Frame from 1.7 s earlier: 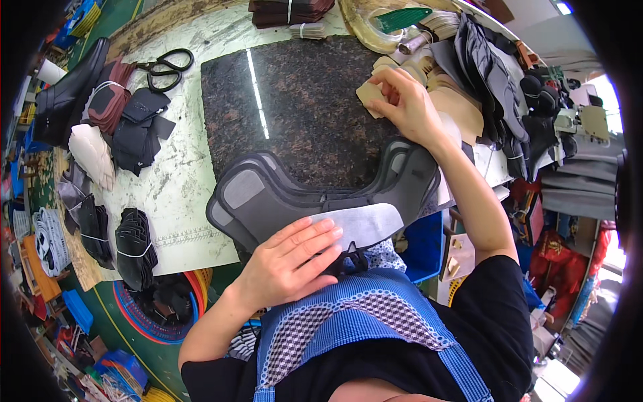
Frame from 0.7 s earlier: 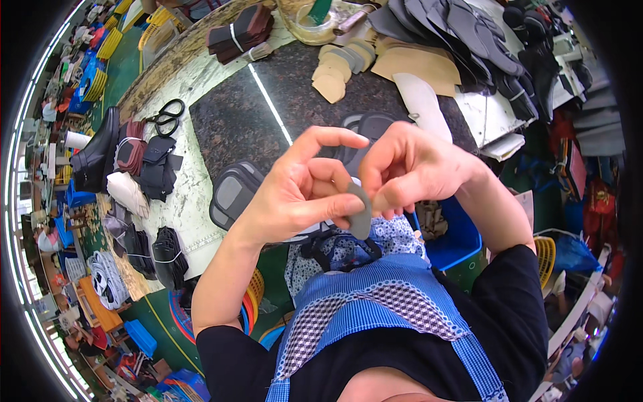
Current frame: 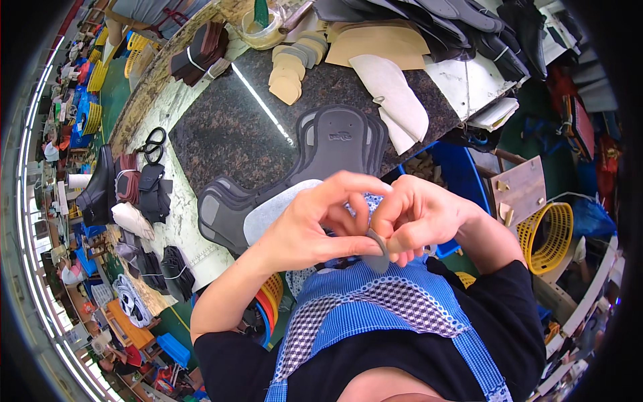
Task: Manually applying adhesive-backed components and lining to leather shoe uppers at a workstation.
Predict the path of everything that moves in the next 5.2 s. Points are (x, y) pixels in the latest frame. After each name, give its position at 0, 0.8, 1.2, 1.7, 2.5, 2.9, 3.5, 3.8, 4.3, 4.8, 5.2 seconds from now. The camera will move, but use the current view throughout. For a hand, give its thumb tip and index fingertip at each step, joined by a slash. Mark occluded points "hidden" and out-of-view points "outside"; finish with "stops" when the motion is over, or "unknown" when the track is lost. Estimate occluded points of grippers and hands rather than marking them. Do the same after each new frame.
stack of lined dark shoe uppers: (296, 186) (296, 186) (296, 186) (322, 218) (325, 359) (337, 355) hidden hidden hidden hidden hidden
small grey adhesive patch: (375, 251) (343, 129) (337, 128) (342, 135) hidden hidden hidden hidden hidden hidden hidden
large pile of dark grey shoe uppers: (427, 15) (427, 15) (427, 15) (427, 15) (427, 15) (427, 15) (427, 15) (427, 15) outside outside outside
left hand: (372, 250)/(381, 201) (331, 130)/(313, 110) (308, 140)/(289, 117) (333, 244)/(298, 213) (309, 361)/(320, 360) (337, 360)/(342, 365) (213, 288)/(207, 283) (279, 177)/(279, 159) outside outside (473, 3)/outside
right hand: (389, 252)/(390, 263) (355, 133)/(362, 153) (364, 130)/(390, 141) (340, 225)/(336, 220) (232, 234)/(236, 231) (224, 241)/(238, 239) (318, 236)/(315, 226) (474, 34)/(469, 18) outside outside outside

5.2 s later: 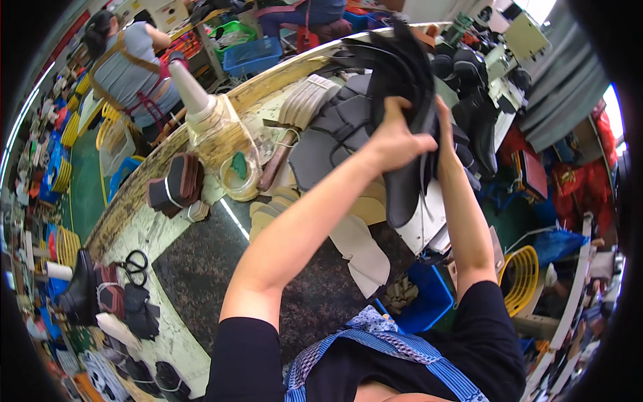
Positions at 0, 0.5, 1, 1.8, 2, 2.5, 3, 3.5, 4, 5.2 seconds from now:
large pile of dark grey shoe uppers: (404, 100) (263, 46) (167, 285) (158, 280) (158, 279) (157, 275) (149, 288) stops
small pile of dark grey shoe uppers: (332, 141) (332, 141) (332, 141) (334, 134) (340, 119) (400, 88) (161, 311) (168, 334) stops
dark grey shoe upper: hidden hidden hidden hidden hidden hidden hidden (184, 313) (267, 341) (262, 347)
long pale adhesive lining strip: hidden hidden hidden hidden hidden hidden hidden hidden (345, 239) outside
left hand: (434, 144)/(400, 101) (414, 282)/(366, 125) (241, 347)/(232, 338) (175, 325)/(162, 313) (179, 328)/(164, 315) (181, 327)/(166, 314) (216, 352)/(198, 346) (193, 340)/(190, 328) (257, 369)/(260, 357) (308, 380)/(298, 370)
right hand: (439, 98)/(412, 99) (389, 106)/outside (187, 292)/(145, 284) (320, 116)/(351, 108) (313, 113)/(340, 97) (399, 45)/(396, 44) (208, 326)/(166, 323) (409, 213)/(400, 207) (361, 235)/(370, 227) (312, 377)/(324, 383)

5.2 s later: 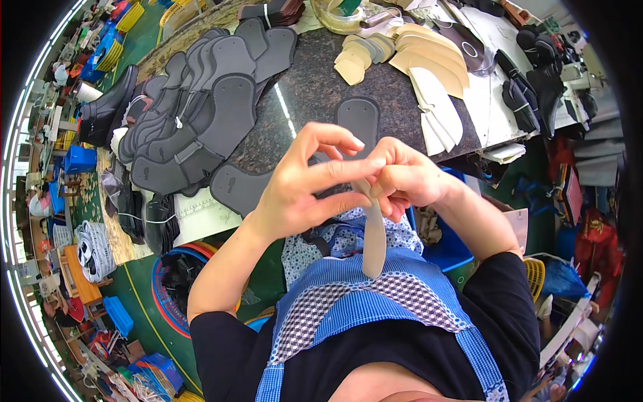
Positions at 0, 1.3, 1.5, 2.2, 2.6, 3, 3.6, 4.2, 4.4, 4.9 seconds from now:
long pale adhesive lining strip: (372, 226) (395, 232) (326, 260) (303, 175) (311, 183) stops
tan backing paper: hidden (437, 162) (454, 220) hidden hidden hidden hidden hidden hidden hidden
bunch of small tan-backed grey patches: (352, 63) (352, 63) (352, 63) (352, 63) (352, 63) (352, 58) (328, 78) (318, 87) (320, 86) (306, 93)
left hand: (359, 202)/(369, 156) (353, 295)/(352, 293) (311, 277)/(284, 275) (286, 193)/(268, 179) (315, 208)/(313, 166) (317, 176)/(308, 136) (329, 79)/(328, 71) (319, 90)/(318, 82) (320, 91)/(319, 82) (298, 99)/(295, 73)
right hand: (373, 189)/(379, 211) (453, 138)/(447, 149) (455, 222)/(464, 218) (328, 168)/(349, 156) (352, 78)/(372, 76) (350, 67)/(361, 44) (330, 92)/(334, 76) (328, 95)/(326, 79) (328, 90)/(327, 76) (356, 77)/(355, 66)

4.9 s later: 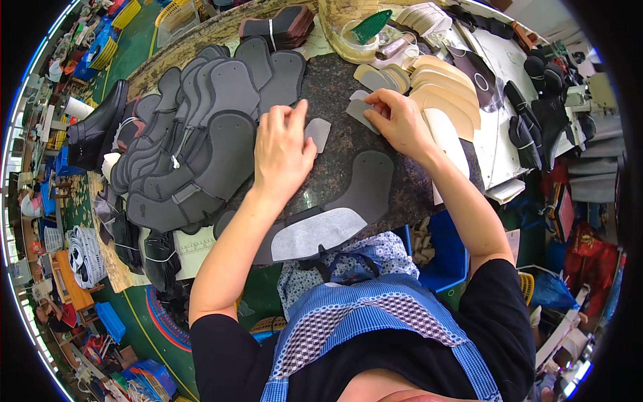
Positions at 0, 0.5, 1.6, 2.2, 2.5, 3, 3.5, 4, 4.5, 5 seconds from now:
small grey adhesive patch: hidden (355, 128) (377, 175) (372, 163) stops
small grey adhesive patch: hidden hidden hidden hidden (323, 121) (304, 219) (358, 297) (237, 263) (228, 226) (224, 235)
dark grey shoe upper: hidden hidden hidden hidden hidden hidden hidden hidden (206, 196) (200, 182)
left hand: (308, 140)/(306, 111) (352, 130)/(348, 115) (368, 177)/(362, 156) (356, 252)/(368, 211) (351, 234)/(348, 196) (320, 218)/(301, 193) (355, 304)/(355, 291) (236, 268)/(233, 263) (228, 236)/(210, 227) (177, 220)/(176, 192)
right hand: (369, 116)/(368, 102) (367, 130)/(367, 128) (393, 182)/(397, 194) (334, 130)/(343, 117) (323, 120)/(329, 112) (329, 203)/(328, 203) (379, 273)/(375, 277) (315, 234)/(324, 233) (243, 221)/(261, 213) (401, 169)/(412, 175)

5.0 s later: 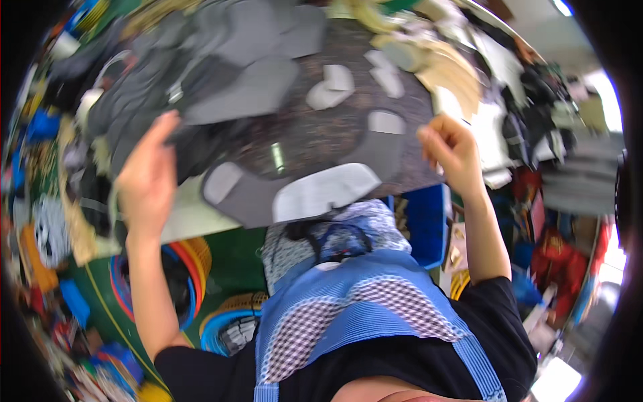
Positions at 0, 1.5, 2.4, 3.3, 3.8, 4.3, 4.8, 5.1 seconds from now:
dark grey shoe upper: (201, 116) (318, 186) stops
long pale adhesive lining strip: (449, 109) (402, 239) (354, 246) (327, 194) stops
small grey adhesive patch: hidden (341, 78) (341, 78) (344, 75) (330, 147) (371, 223) (249, 207) (228, 178)
left hand: (165, 159)/(173, 121) (398, 214)/(396, 156) (324, 248)/(299, 250) (339, 242)/(347, 195) (327, 143)/(326, 134) (365, 246)/(376, 240) (235, 219)/(229, 212) (224, 187)/(193, 178)
right hand: (422, 135)/(429, 144) (418, 215)/(409, 219) (404, 238)/(393, 223) (345, 82)/(348, 72) (355, 139)/(348, 125) (399, 201)/(391, 209) (288, 192)/(296, 198) (241, 174)/(260, 177)

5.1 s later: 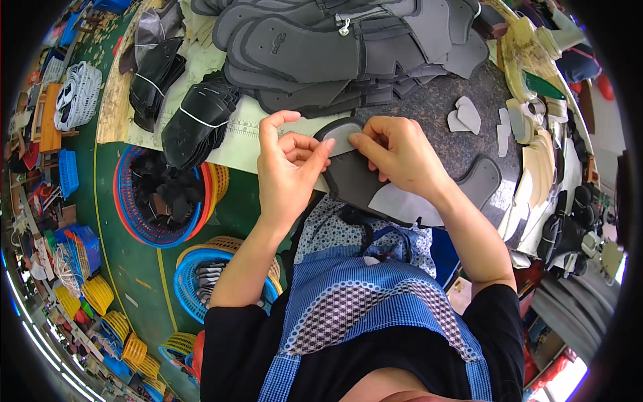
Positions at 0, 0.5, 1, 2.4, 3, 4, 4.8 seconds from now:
small grey adhesive patch: hidden (468, 112) (482, 116) (485, 182) (479, 179) hidden hidden
dark grey shoe upper: hidden hidden hidden (425, 53) (392, 46) (439, 201) (484, 252)
long pale adhesive lining strip: hidden hidden hidden (528, 205) (525, 202) (513, 198) (492, 290)
left hand: (331, 144)/(299, 116) (397, 248)/(422, 216) (470, 169)/(471, 121) (485, 178)/(483, 168) (392, 79)/(396, 57) (412, 224)/(436, 209) (494, 274)/(513, 256)
right hand: (356, 141)/(368, 154) (469, 112)/(477, 109) (485, 130)/(488, 123) (491, 196)/(482, 206) (517, 211)/(517, 227) (517, 204)/(523, 211) (499, 276)/(489, 282)

